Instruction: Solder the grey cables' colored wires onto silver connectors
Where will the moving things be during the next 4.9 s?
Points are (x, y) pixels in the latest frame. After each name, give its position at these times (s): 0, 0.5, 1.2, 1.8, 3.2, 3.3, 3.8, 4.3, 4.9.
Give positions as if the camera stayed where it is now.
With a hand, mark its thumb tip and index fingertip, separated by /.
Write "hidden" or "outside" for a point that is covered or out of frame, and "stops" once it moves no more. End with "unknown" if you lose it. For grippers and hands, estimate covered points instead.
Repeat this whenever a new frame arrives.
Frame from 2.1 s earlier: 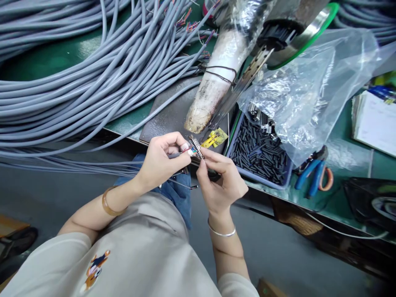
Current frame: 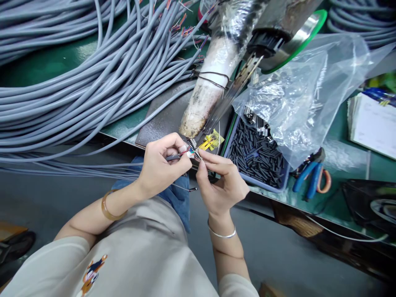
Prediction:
grey cable with silver connector: (179, 156) (180, 153) (179, 155) (184, 173) (182, 168) (180, 168) (179, 171) (184, 169) (178, 163)
thin solder wire: (219, 134) (220, 134) (220, 135) (227, 133) (220, 141) (220, 148) (223, 142) (227, 139) (220, 135)
left hand: (190, 156)/(181, 158) (190, 154)/(182, 158) (189, 156)/(182, 158) (189, 178)/(195, 176) (193, 176)/(185, 170) (191, 176)/(184, 171) (192, 179)/(187, 175) (183, 177)/(190, 181) (188, 161)/(176, 159)
right hand: (198, 163)/(200, 166) (198, 160)/(201, 164) (197, 162)/(199, 168) (204, 172)/(208, 179) (199, 181)/(200, 187) (214, 182)/(210, 181) (202, 174)/(200, 178) (207, 178)/(211, 180) (197, 169)/(197, 171)

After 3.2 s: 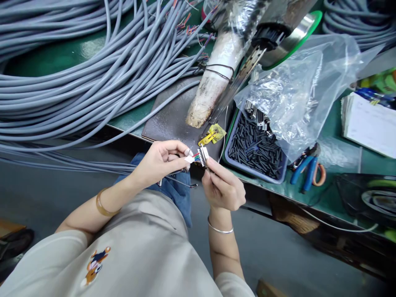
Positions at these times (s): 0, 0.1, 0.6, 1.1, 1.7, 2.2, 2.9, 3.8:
grey cable with silver connector: (187, 158) (186, 158) (185, 160) (190, 158) (184, 153) (185, 156) (184, 147) (182, 144)
thin solder wire: (225, 132) (225, 139) (228, 131) (232, 129) (225, 126) (227, 125) (224, 122) (224, 124)
left hand: (199, 164)/(191, 160) (198, 164)/(190, 161) (199, 167)/(193, 164) (189, 165)/(196, 169) (195, 149)/(182, 150) (199, 157)/(185, 156) (193, 148)/(187, 150) (196, 143)/(190, 145)
right hand: (204, 171)/(204, 176) (218, 171)/(215, 170) (208, 163)/(205, 167) (212, 168)/(217, 167) (202, 160)/(203, 161) (203, 159)/(205, 162) (201, 155)/(203, 158) (202, 147)/(205, 150)

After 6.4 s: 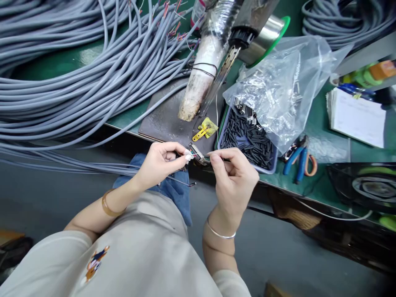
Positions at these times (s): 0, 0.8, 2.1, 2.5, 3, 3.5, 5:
grey cable with silver connector: (186, 154) (182, 152) (181, 131) (179, 133) (180, 133) (181, 129) hidden
grey cable with colored wires: (164, 98) (164, 98) (164, 98) (164, 98) (164, 98) (164, 98) (143, 124)
thin solder wire: (217, 118) (221, 131) hidden hidden hidden hidden (239, 128)
left hand: (193, 160)/(190, 160) (189, 156)/(186, 154) (190, 134)/(176, 133) (189, 136)/(176, 134) (188, 136)/(175, 134) (191, 133)/(176, 131) (125, 140)/(122, 134)
right hand: (211, 155)/(207, 160) (238, 161)/(250, 146) (196, 138)/(196, 139) (198, 143)/(197, 141) (197, 144)/(198, 142) (197, 141)/(197, 138) (250, 165)/(236, 156)

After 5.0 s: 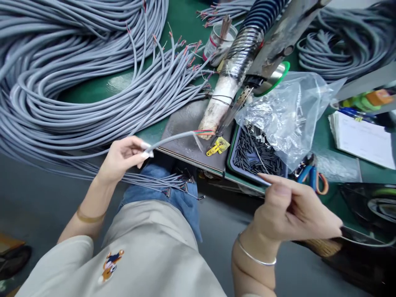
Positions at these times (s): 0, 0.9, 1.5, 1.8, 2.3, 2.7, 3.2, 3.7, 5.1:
grey cable with colored wires: (167, 140) (200, 169) (201, 165) (200, 165) (199, 165) (198, 166) (200, 164) (201, 165) (199, 169)
thin solder wire: (255, 148) (239, 141) (231, 139) (230, 138) (224, 145) (228, 143) (227, 144) (227, 143) (224, 146)
left hand: (151, 154)/(149, 149) (212, 168)/(211, 170) (209, 168)/(208, 167) (209, 168)/(208, 167) (211, 168)/(210, 167) (207, 168)/(208, 167) (214, 167)/(205, 167) (216, 171)/(208, 166) (210, 171)/(209, 170)
right hand: (268, 182)/(254, 173) (246, 168)/(237, 169) (216, 166)/(212, 169) (214, 166)/(212, 169) stops

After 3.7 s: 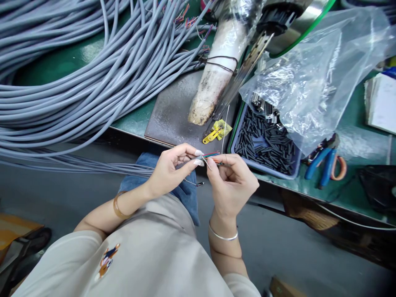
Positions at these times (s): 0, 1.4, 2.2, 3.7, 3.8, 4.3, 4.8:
grey cable with colored wires: (189, 159) (188, 163) (190, 169) (188, 166) stops
thin solder wire: (225, 128) (221, 131) (218, 137) (220, 136) (221, 136) (224, 132) (227, 129)
left hand: (210, 164)/(201, 157) (203, 163)/(203, 161) (206, 170)/(206, 170) (204, 168)/(206, 166) (203, 167)/(206, 167) (203, 169)/(204, 168) (194, 166)/(205, 168)

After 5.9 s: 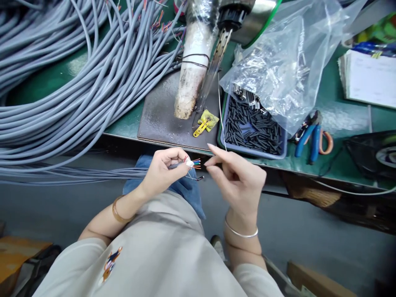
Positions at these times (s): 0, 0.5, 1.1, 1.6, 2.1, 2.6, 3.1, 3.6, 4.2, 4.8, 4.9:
grey cable with colored wires: (183, 163) (184, 162) (179, 162) (203, 231) (170, 166) (177, 159) (178, 158) (177, 154) (184, 158) stops
silver connector: hidden hidden hidden hidden (272, 98) (203, 155) (197, 157) (195, 154) (209, 149) (207, 146) (205, 146)
thin solder wire: (221, 116) (231, 123) (214, 116) hidden hidden hidden (212, 118) stops
left hand: (200, 163)/(187, 167) (200, 164)/(189, 168) (193, 158)/(185, 164) (211, 229)/(210, 239) (179, 166)/(171, 167) (192, 160)/(181, 162) (193, 158)/(185, 160) (191, 153)/(180, 157) (200, 160)/(187, 159) stops
right hand: (208, 163)/(207, 148) (234, 156)/(223, 161) (194, 162)/(192, 168) (259, 106)/(259, 113) (265, 108)/(265, 104) (200, 157)/(205, 151) (198, 162)/(199, 154) (222, 156)/(226, 158) (215, 155)/(218, 160) (212, 157)/(215, 159) (210, 158)/(213, 160)

